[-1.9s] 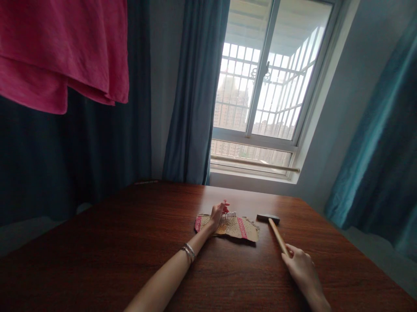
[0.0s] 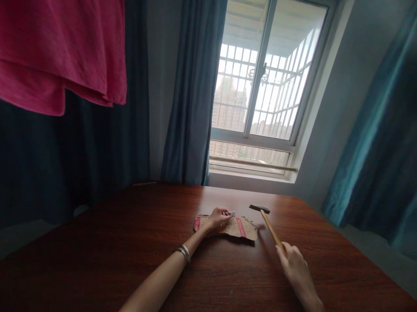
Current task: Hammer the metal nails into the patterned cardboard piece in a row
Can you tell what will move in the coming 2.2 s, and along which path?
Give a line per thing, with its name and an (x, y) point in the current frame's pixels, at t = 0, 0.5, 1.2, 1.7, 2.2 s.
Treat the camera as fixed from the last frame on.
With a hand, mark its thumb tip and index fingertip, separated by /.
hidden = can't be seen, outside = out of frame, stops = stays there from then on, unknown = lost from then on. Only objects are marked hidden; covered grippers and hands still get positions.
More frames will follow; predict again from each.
wooden-handled hammer: (270, 228) (244, 220) (242, 221) stops
right hand: (279, 247)/(280, 246) (256, 237)/(255, 247) (254, 239)/(251, 239) stops

